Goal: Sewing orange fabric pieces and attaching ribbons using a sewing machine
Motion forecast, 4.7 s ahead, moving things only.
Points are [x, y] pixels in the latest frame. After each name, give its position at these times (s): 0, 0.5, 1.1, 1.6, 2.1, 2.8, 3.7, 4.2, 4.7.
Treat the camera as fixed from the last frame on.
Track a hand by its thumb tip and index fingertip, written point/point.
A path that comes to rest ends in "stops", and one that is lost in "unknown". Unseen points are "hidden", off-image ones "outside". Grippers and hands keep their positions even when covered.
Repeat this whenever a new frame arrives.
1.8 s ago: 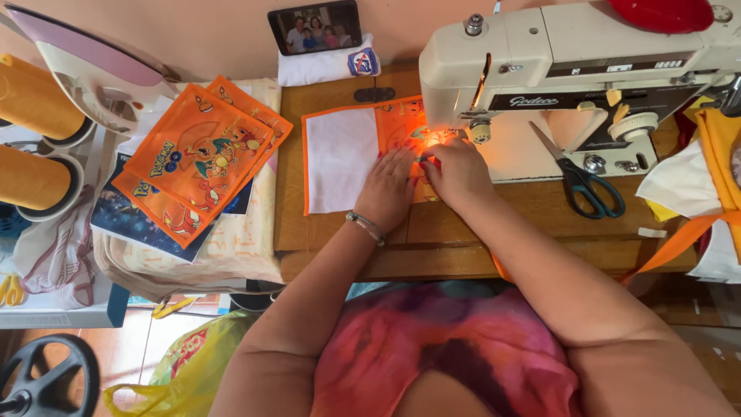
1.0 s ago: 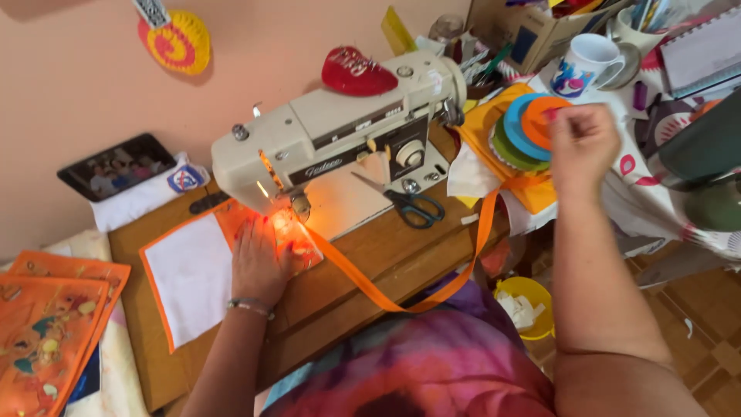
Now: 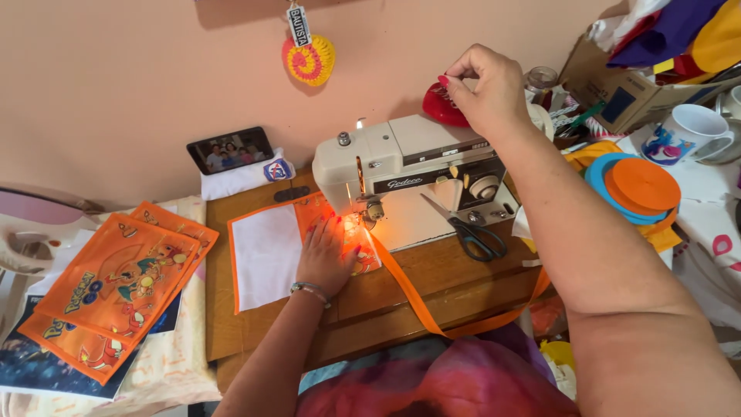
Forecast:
orange and white printed fabric panel: [299, 247] [296, 246] [299, 243] [297, 243] [299, 243] [299, 241] [298, 232] stops
long orange ribbon: [452, 334] [452, 334] [435, 325] [432, 326] [430, 328] [432, 328] [439, 325] stops
left hand: [357, 250]/[339, 225] [351, 250]/[345, 249] [367, 261]/[366, 256] [365, 250]/[359, 249] [368, 258]/[368, 249] [365, 264]/[367, 242] [359, 257]/[361, 236] [355, 250]/[359, 230] [361, 256]/[359, 239]
right hand: [450, 79]/[452, 80] [447, 109]/[453, 85] [384, 251]/[379, 239] [383, 253]/[377, 244] [375, 256]/[371, 244] [376, 258]/[373, 248] [372, 247]/[373, 244] [370, 241]/[370, 237] [374, 249]/[370, 242]

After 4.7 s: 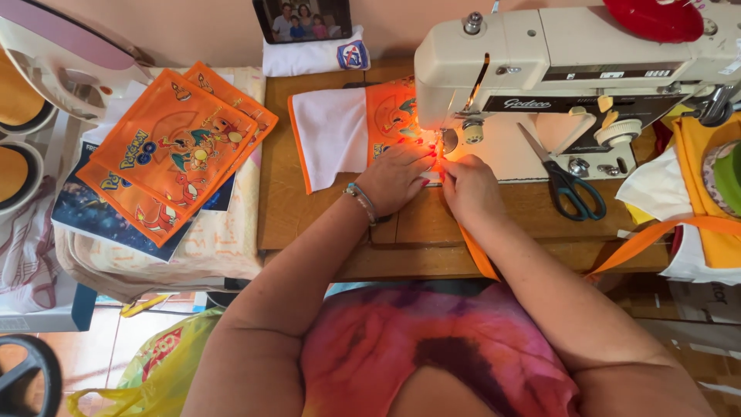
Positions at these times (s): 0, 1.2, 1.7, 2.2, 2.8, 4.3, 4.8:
orange and white printed fabric panel: [366, 132] [365, 132] [364, 130] [364, 125] [364, 114] [378, 95] [359, 112]
long orange ribbon: [487, 269] [481, 268] [481, 266] [488, 265] [492, 264] [505, 256] [502, 262]
left hand: [430, 181]/[433, 162] [429, 189]/[439, 168] [431, 188]/[435, 166] [434, 182]/[433, 160] [426, 170]/[427, 146] [363, 89]/[362, 93] [404, 149]/[410, 128]
right hand: [445, 177]/[442, 168] [444, 188]/[442, 182] [444, 186]/[440, 176] [441, 176]/[441, 164] [443, 167]/[443, 157] [457, 159]/[448, 150] [446, 166]/[444, 152]

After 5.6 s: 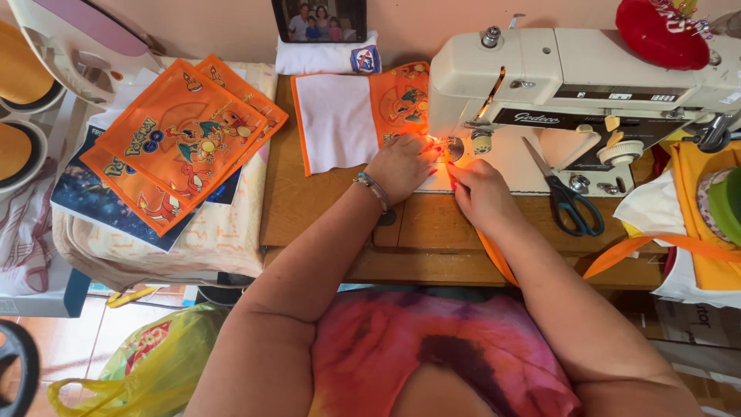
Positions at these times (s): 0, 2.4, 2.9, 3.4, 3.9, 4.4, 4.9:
orange and white printed fabric panel: [369, 117] [367, 115] [365, 115] [366, 115] [354, 173] [374, 218] [385, 222]
left hand: [435, 170]/[432, 159] [436, 171]/[437, 152] [431, 169]/[431, 151] [334, 166]/[355, 144] [375, 228]/[372, 225] [379, 169]/[375, 136] [350, 155]/[343, 143]

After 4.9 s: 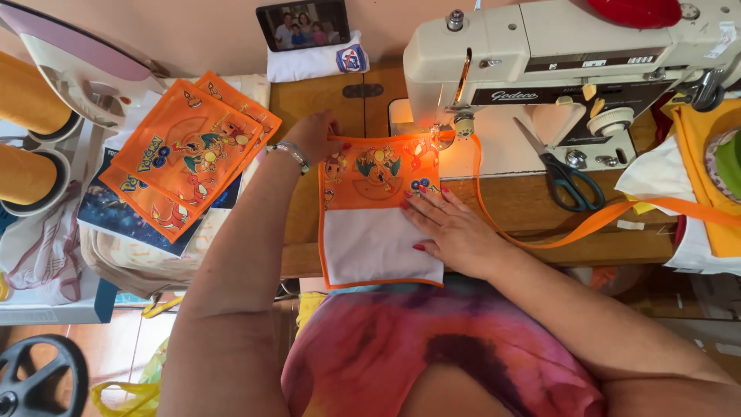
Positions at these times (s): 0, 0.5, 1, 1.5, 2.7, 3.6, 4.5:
long orange ribbon: [542, 246] [520, 243] [551, 259] [599, 271] [558, 262] [556, 265] [540, 268]
left hand: [343, 148]/[336, 137] [435, 167]/[424, 159] [430, 145]/[422, 147] [424, 141]/[416, 146] [428, 143]/[426, 146] [417, 153]/[419, 139] [428, 160]/[426, 149]
right hand: [418, 246]/[404, 210] [465, 146]/[480, 148] [467, 158]/[465, 151] [463, 157]/[468, 154] [440, 174]/[457, 168] [440, 174]/[458, 167] [448, 197]/[452, 188]

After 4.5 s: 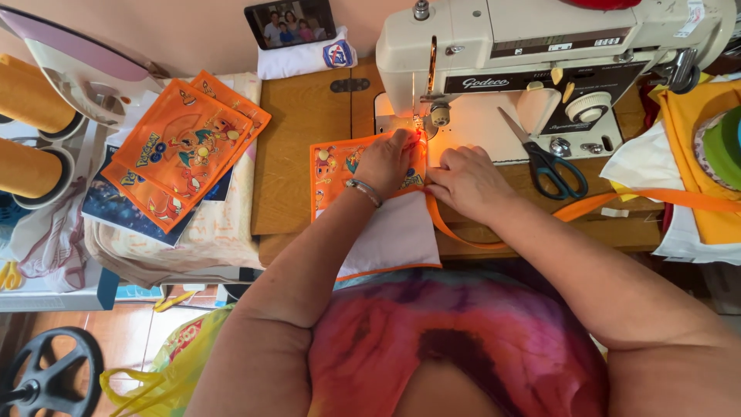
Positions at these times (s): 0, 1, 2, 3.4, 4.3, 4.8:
long orange ribbon: [486, 247] [483, 246] [475, 249] [539, 227] [488, 242] [494, 241]
left hand: [410, 151]/[408, 140] [413, 149]/[412, 137] [422, 168]/[417, 150] [426, 182]/[417, 148] stops
right hand: [427, 186]/[431, 177] [427, 187]/[432, 191] [425, 204]/[432, 205] [446, 194]/[447, 208] [433, 146]/[432, 143] [443, 157]/[434, 144]

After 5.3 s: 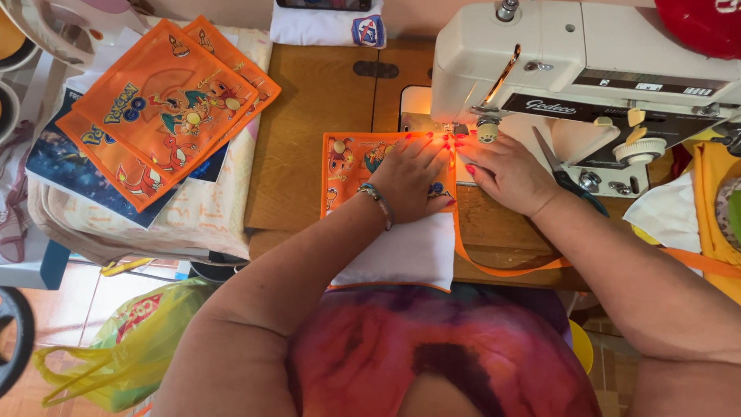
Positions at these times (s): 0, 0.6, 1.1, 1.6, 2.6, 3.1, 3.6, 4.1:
right hand: [465, 169]/[458, 150] [458, 153]/[462, 144] [455, 149]/[468, 141] [465, 149]/[468, 141] [474, 161]/[463, 156] [478, 170]/[458, 155] [483, 169]/[459, 155] [471, 167]/[449, 158]

